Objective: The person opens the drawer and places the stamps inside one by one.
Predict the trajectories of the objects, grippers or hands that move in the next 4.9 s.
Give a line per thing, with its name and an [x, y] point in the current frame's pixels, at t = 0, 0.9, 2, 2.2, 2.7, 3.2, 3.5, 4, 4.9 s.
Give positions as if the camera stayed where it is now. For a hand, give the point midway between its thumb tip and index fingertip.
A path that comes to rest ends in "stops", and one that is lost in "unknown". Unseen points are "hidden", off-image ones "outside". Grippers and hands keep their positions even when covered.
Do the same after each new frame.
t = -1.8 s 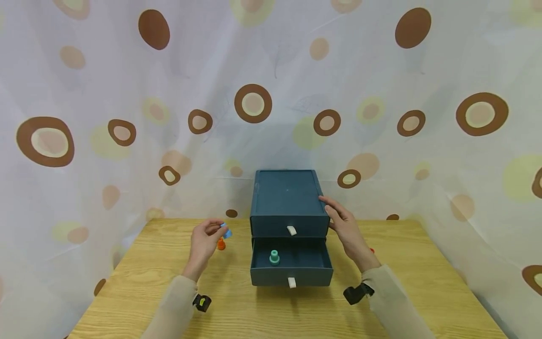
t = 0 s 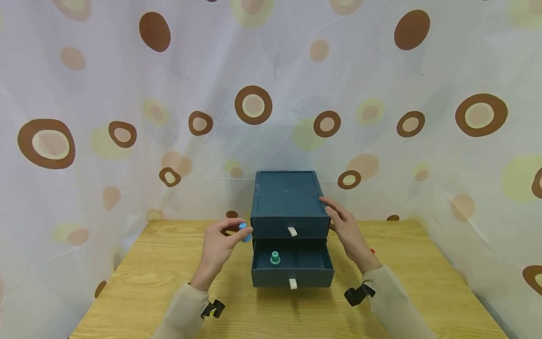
small blue stamp: [245, 233] [276, 246] [289, 252] [290, 252] [290, 253] stops
left hand: [258, 224] [283, 238] [299, 247] [299, 248] [300, 248] [298, 247] [294, 244] [273, 234] [244, 238]

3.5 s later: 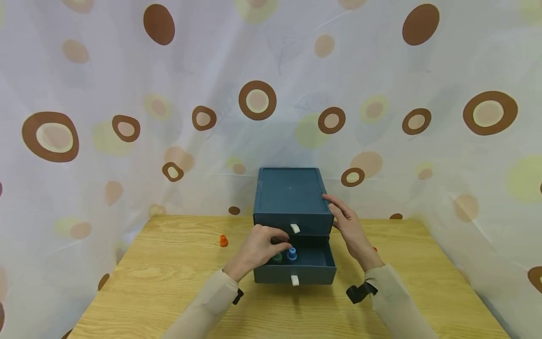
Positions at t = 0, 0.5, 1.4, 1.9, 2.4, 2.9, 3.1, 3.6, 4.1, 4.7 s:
left hand: [297, 241] [276, 231] [247, 234] [238, 234] [235, 231] [230, 230] [231, 231] [233, 234] [235, 236] [237, 228]

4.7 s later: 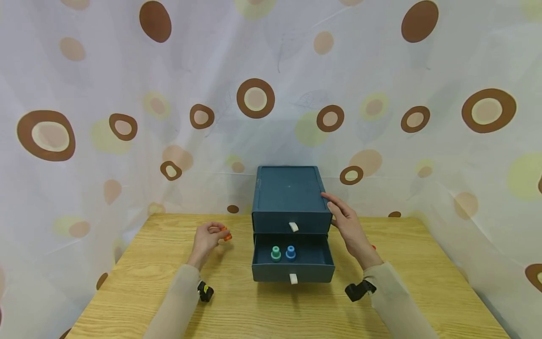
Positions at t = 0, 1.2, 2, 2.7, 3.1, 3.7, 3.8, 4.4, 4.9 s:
small orange stamp: [226, 234] [234, 228] [240, 228] [248, 227] [260, 232] [281, 236] [284, 239] [295, 246] [302, 249]
left hand: [235, 227] [243, 221] [250, 221] [258, 220] [270, 224] [291, 230] [294, 233] [305, 242] [311, 244]

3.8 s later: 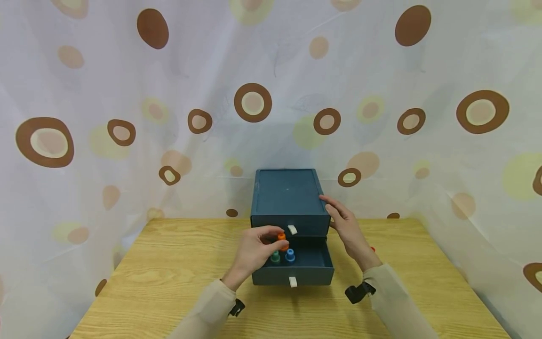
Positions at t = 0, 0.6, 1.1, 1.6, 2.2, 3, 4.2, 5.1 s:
small orange stamp: [283, 242] [294, 246] [300, 250] [303, 252] [302, 252] [297, 248] stops
left hand: [293, 235] [304, 244] [310, 246] [313, 250] [311, 249] [305, 244] [298, 252] [303, 275]

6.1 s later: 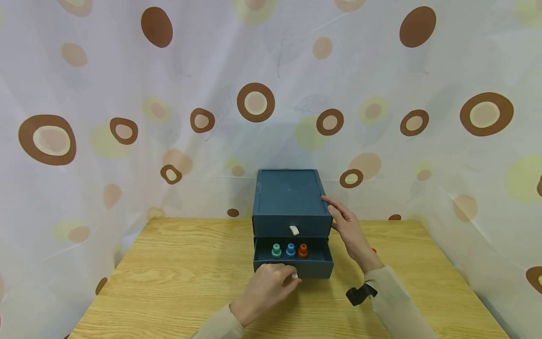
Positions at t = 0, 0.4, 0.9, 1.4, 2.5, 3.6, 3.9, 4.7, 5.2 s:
dark blue drawer with white pull tab: [293, 264] [292, 255] [293, 254] [292, 253] [292, 248] stops
left hand: [304, 274] [303, 264] [303, 262] [303, 261] [303, 252] [294, 246] [287, 236] [268, 214] [266, 202]

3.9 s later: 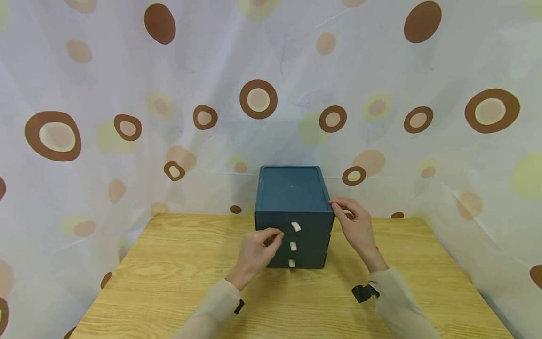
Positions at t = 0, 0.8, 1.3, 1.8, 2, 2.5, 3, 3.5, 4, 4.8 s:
dark blue drawer with white pull tab: [292, 261] [292, 261] [292, 261] [292, 261] [291, 261] [292, 260] [291, 263] [292, 267] [292, 272] [292, 278]
left hand: [289, 233] [270, 211] [268, 199] stops
right hand: [335, 202] [329, 230] [312, 247] [301, 259] [298, 260] [294, 261] [293, 264] [294, 273] [294, 278] [294, 287]

